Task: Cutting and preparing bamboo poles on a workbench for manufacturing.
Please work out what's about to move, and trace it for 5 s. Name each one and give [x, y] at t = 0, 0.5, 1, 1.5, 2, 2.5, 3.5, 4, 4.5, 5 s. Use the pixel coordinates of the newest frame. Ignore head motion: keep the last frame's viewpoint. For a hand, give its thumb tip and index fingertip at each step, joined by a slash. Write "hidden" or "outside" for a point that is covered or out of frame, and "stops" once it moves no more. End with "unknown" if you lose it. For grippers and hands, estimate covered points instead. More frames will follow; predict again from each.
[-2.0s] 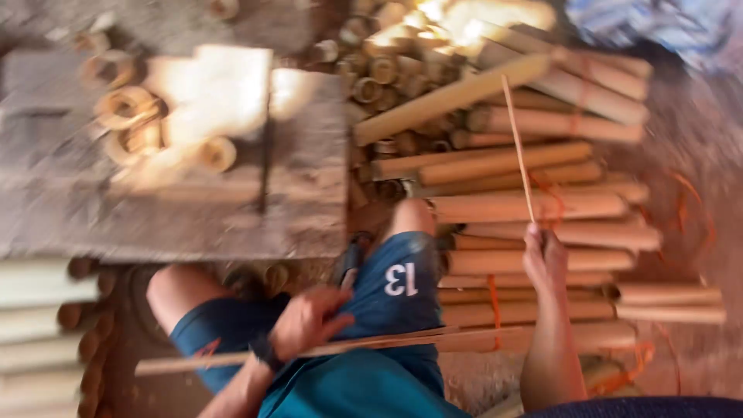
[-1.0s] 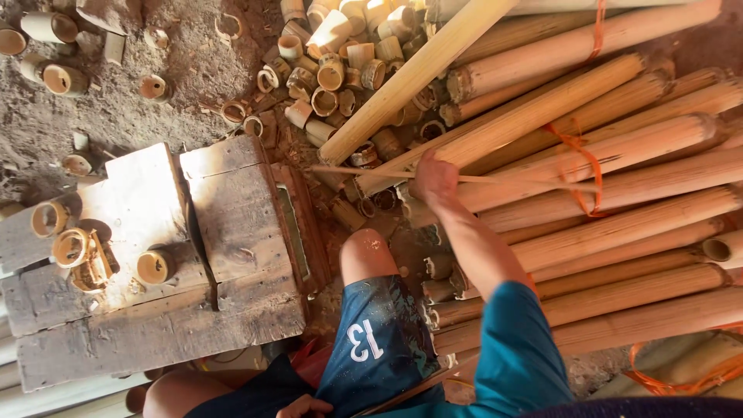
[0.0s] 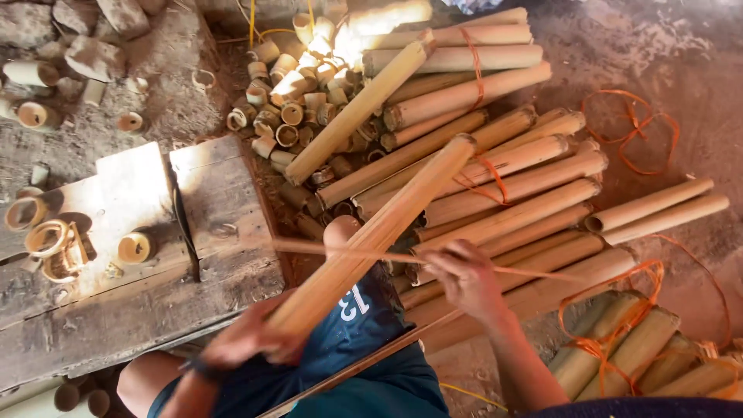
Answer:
thin short bamboo measuring stick: [430, 261] [303, 262] [308, 258] [328, 225] [340, 213] [346, 211] [357, 208] [357, 207] [343, 220] [344, 233]
tan bamboo tube: [371, 242] [305, 275] [312, 269] [353, 228] [368, 211] [371, 209] [370, 202] [372, 204] [353, 233] [375, 231]
narrow bamboo ring offcut: hidden hidden hidden hidden hidden hidden hidden hidden [168, 293] [95, 172]
left hand: [294, 340]/[308, 295] [148, 369]/[151, 355] [164, 353]/[160, 352] [256, 286]/[224, 267] [286, 266]/[259, 233] [286, 263]/[256, 232] [285, 261]/[262, 228] [289, 259]/[263, 223] [198, 286]/[161, 272] [160, 231]/[118, 178]
right hand: [430, 264]/[422, 252] [318, 265]/[305, 263] [315, 284]/[306, 252] [340, 255]/[329, 217] [348, 246]/[335, 202] [346, 248]/[347, 205] [352, 239]/[358, 197] [351, 239]/[358, 203] [369, 262]/[360, 222] [370, 268]/[364, 233]

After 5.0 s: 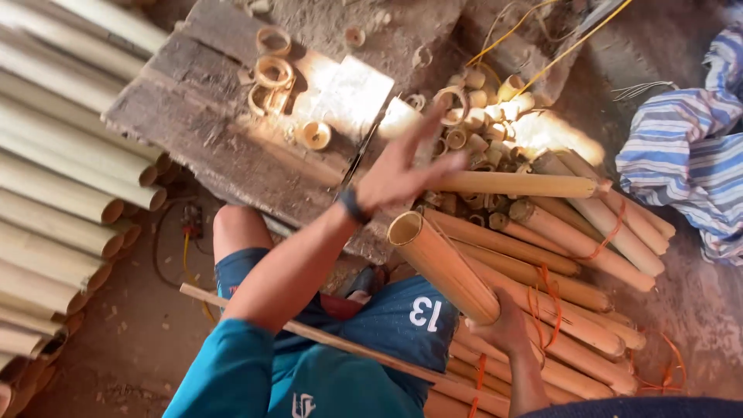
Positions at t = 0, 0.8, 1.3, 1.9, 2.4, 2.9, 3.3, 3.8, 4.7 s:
thin short bamboo measuring stick: [470, 276] [451, 269] hidden hidden [440, 227] [479, 250] [484, 251] hidden hidden
tan bamboo tube: [464, 284] [445, 273] [431, 271] [467, 168] [433, 241] [474, 262] [471, 264] [472, 261] [470, 256]
left hand: [458, 193]/[435, 111] [400, 232]/[388, 225] [402, 256]/[392, 237] [481, 228]/[479, 227] [426, 212]/[420, 222] [413, 255]/[429, 214] [419, 259]/[432, 218] [415, 255]/[429, 209] [410, 246]/[420, 206]
right hand: [468, 321]/[484, 291] [479, 314]/[500, 296] unknown

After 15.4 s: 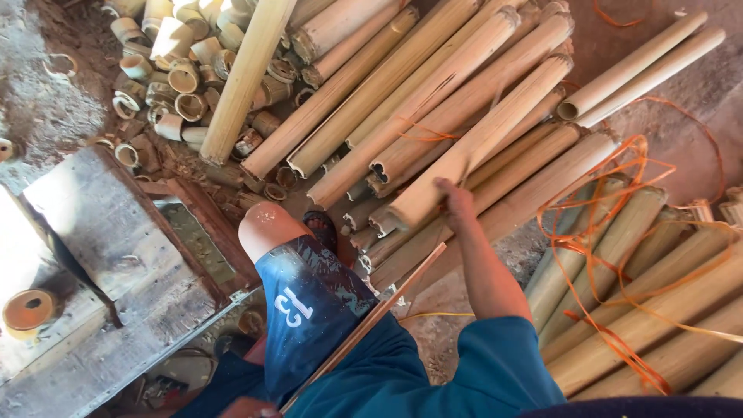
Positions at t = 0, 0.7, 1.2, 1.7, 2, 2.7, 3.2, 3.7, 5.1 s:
thin short bamboo measuring stick: [474, 157] [366, 238] [264, 256] [272, 237] [265, 208] [260, 181] [251, 181] [260, 171] hidden
tan bamboo tube: [479, 143] [358, 217] [274, 264] [270, 261] [245, 243] [276, 191] [255, 206] [256, 202] [265, 204]
bamboo node offcut with small hole: [30, 312] [30, 312] [30, 312] [30, 312] [30, 312] outside [4, 181] stops
left hand: [272, 398]/[261, 392] [213, 342]/[219, 294] [128, 389]/[121, 383] [128, 374]/[125, 369] [93, 339]/[34, 360] outside [222, 276]/[171, 249] [213, 269]/[164, 248] [221, 274]/[176, 241]
right hand: [440, 180]/[438, 180] [385, 250]/[385, 224] [270, 267]/[253, 258] [320, 259]/[272, 225] [307, 226]/[263, 195] [299, 207]/[264, 170] [304, 214]/[274, 171] [304, 205]/[282, 154] [311, 200]/[294, 148]

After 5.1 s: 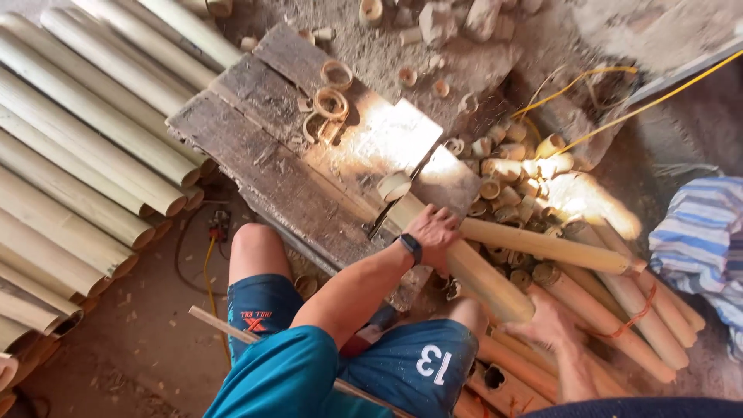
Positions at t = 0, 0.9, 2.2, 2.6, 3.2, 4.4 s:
thin short bamboo measuring stick: hidden [482, 294] hidden hidden hidden [505, 279]
tan bamboo tube: [502, 296] [482, 310] [421, 312] [446, 297] [475, 279] [503, 292]
wide pale bamboo ring offcut: [395, 187] [559, 259] hidden hidden hidden hidden
left hand: [443, 278]/[457, 233] [415, 228]/[394, 166] [395, 278]/[383, 262] [489, 307]/[490, 251] [476, 254]/[465, 243] [442, 272]/[464, 235]
right hand: [504, 325]/[528, 293] [469, 332]/[495, 300] unknown

